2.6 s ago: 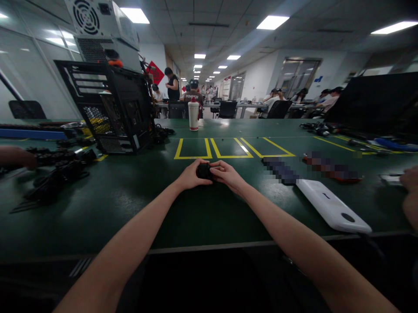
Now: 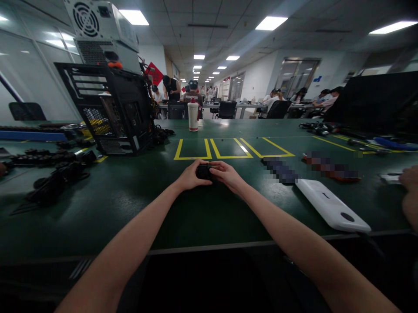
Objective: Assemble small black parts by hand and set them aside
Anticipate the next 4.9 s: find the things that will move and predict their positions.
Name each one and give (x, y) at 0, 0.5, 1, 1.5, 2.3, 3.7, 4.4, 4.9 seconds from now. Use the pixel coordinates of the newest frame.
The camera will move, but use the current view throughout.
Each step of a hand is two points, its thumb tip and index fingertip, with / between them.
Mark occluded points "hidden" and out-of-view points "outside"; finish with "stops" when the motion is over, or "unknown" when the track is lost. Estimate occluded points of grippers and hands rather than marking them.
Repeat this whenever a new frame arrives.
left hand: (211, 184)/(209, 165) (211, 184)/(209, 164) (211, 184)/(209, 165) (211, 183)/(209, 165) (211, 183)/(209, 165) (209, 173)/(205, 163) stops

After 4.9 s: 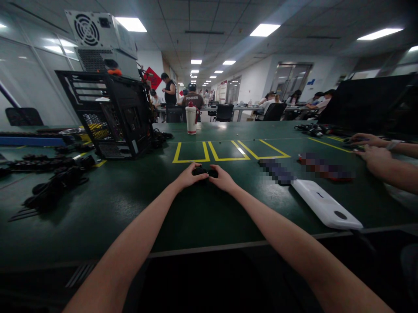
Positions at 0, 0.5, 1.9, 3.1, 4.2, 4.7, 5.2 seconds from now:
round black plastic part: (199, 172) (190, 210) hidden (197, 174) stops
small black plastic part: (213, 173) (218, 210) (234, 234) (207, 175) stops
left hand: (206, 176)/(202, 166) (199, 221)/(199, 197) unknown
right hand: (209, 178)/(209, 166) (215, 218)/(208, 199) (224, 236)/(218, 229) (206, 172)/(205, 169) stops

